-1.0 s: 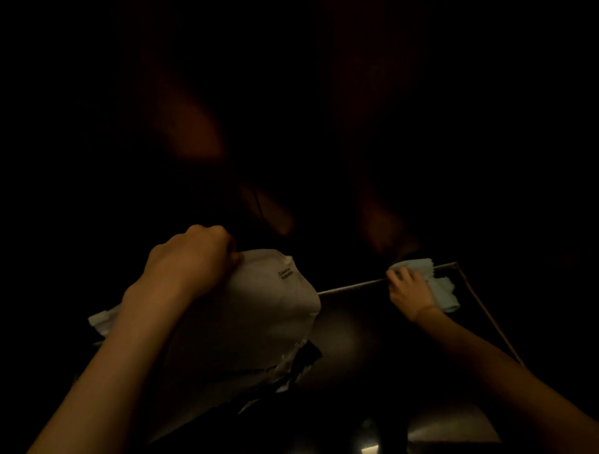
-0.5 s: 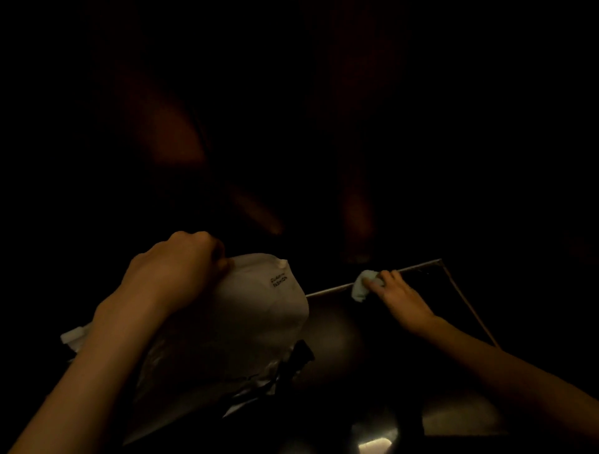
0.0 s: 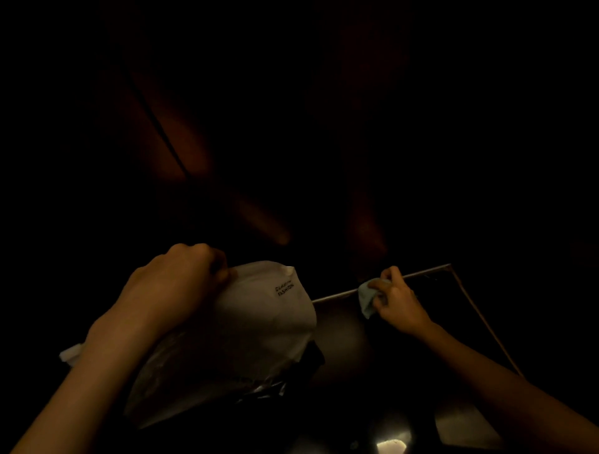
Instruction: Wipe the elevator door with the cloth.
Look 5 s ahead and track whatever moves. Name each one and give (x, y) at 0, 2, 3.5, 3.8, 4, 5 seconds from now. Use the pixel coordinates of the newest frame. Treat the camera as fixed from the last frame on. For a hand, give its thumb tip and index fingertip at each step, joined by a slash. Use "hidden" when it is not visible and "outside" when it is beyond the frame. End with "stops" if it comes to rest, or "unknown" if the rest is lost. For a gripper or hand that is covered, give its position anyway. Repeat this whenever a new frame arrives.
light blue cloth: (374, 296) (437, 246) outside outside outside hidden
white plastic zip bag: (215, 342) (255, 324) (328, 302) (349, 269) (355, 256) hidden
left hand: (232, 267)/(228, 280) (272, 260)/(265, 277) (351, 177)/(342, 199) (382, 138)/(366, 166) (387, 95)/(367, 136) unknown
right hand: (374, 294)/(369, 283) (448, 246)/(450, 244) outside outside outside unknown

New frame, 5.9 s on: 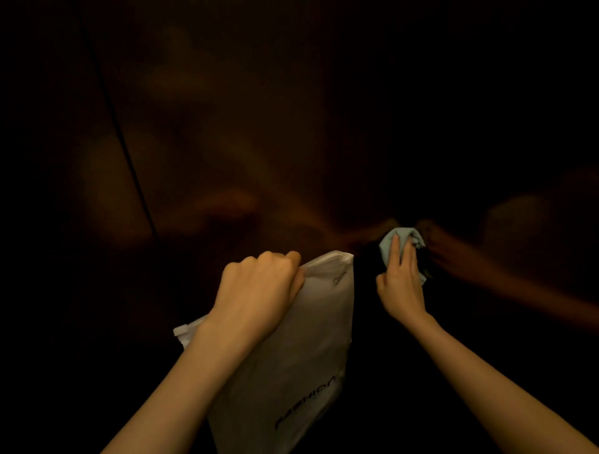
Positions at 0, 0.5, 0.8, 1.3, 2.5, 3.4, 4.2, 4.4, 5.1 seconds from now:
light blue cloth: (402, 249) (401, 254) (400, 259) (421, 129) outside outside outside outside outside
white plastic zip bag: (277, 348) (245, 320) (250, 301) (256, 190) (219, 20) outside outside outside outside
left hand: (308, 261)/(294, 266) (283, 226)/(269, 238) (285, 219)/(269, 233) (297, 92)/(276, 115) outside outside outside outside outside
right hand: (384, 272)/(400, 235) (384, 281)/(399, 245) (388, 279)/(400, 246) (404, 157)/(418, 117) outside outside outside outside outside

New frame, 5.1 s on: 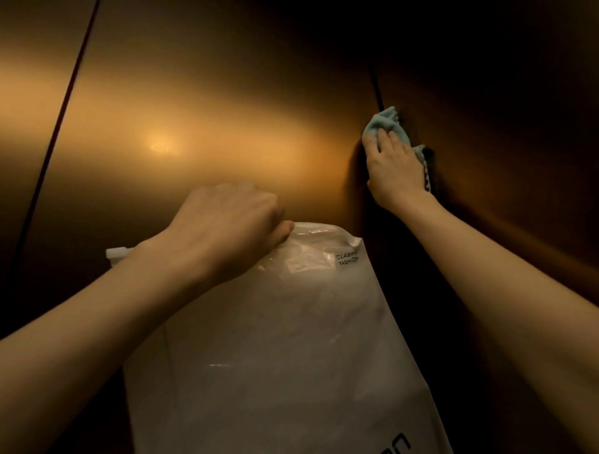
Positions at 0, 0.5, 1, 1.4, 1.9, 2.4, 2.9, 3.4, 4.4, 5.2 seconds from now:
light blue cloth: (391, 140) (378, 94) (376, 72) (386, 128) (410, 231) (436, 367) outside outside outside outside
white plastic zip bag: (273, 351) (291, 264) (292, 254) (262, 323) outside outside hidden hidden hidden hidden
left hand: (300, 217)/(260, 228) (319, 163)/(288, 174) (303, 154)/(277, 167) (290, 203)/(256, 222) (224, 359)/(192, 382) outside outside outside unknown
right hand: (368, 173)/(372, 129) (353, 107)/(358, 97) (371, 100)/(364, 79) (383, 151)/(378, 130) (412, 272)/(410, 227) (438, 422)/(431, 372) outside outside outside outside

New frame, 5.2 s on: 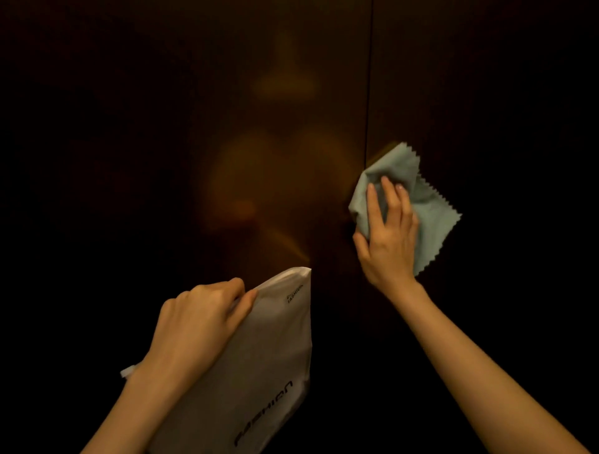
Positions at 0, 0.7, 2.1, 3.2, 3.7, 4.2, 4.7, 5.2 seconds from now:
light blue cloth: (402, 206) (406, 120) outside outside outside outside outside (391, 51)
white plastic zip bag: (236, 370) (240, 322) (198, 136) (234, 52) (245, 40) (246, 34) (223, 58) (211, 209)
left hand: (257, 285)/(243, 303) (256, 222)/(235, 237) outside/(195, 15) outside outside outside outside (231, 137)/(218, 154)
right hand: (357, 231)/(372, 188) (347, 145)/(368, 92) outside outside outside outside outside (349, 64)/(344, 15)

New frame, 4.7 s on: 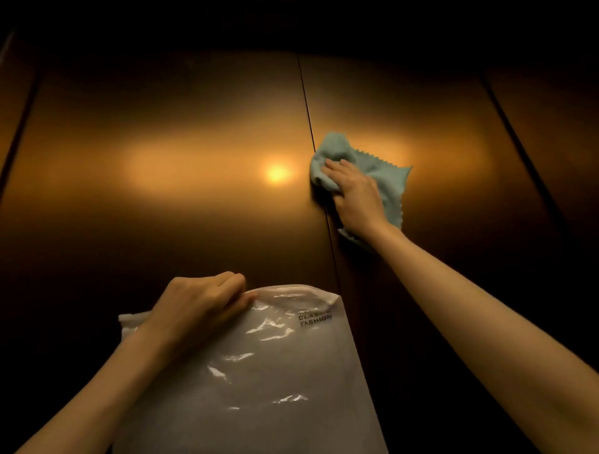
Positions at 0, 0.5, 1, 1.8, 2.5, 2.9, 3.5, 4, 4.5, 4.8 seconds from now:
light blue cloth: (361, 185) (400, 354) outside outside outside outside outside outside outside outside
white plastic zip bag: (248, 379) outside outside hidden hidden hidden hidden hidden hidden hidden
left hand: (254, 290)/(236, 298) outside outside unknown
right hand: (337, 189)/(322, 163) (364, 365)/(350, 325) outside outside outside outside outside outside outside outside

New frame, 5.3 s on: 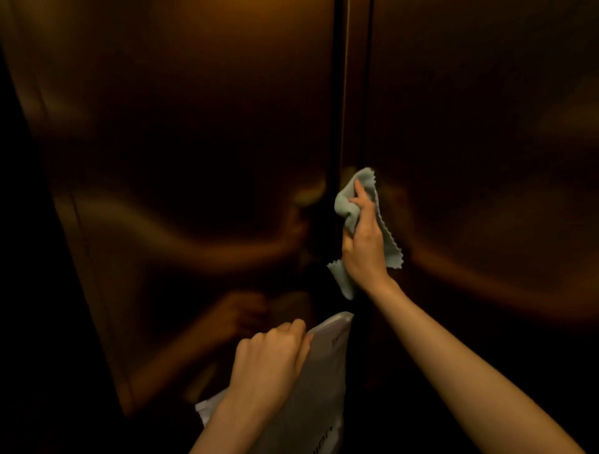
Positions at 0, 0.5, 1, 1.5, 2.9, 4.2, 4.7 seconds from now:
light blue cloth: (365, 227) (382, 116) (395, 66) (394, 83) outside outside outside
white plastic zip bag: (299, 398) (300, 336) (304, 308) (303, 283) (346, 95) (355, 22) (357, 28)
left hand: (316, 329)/(303, 334) (316, 253)/(301, 263) (324, 225)/(309, 236) (325, 191)/(307, 206) (342, 40)/(329, 50) outside outside
right hand: (341, 217)/(357, 182) (364, 103)/(360, 76) (365, 75)/(373, 16) (368, 79)/(369, 68) outside outside outside

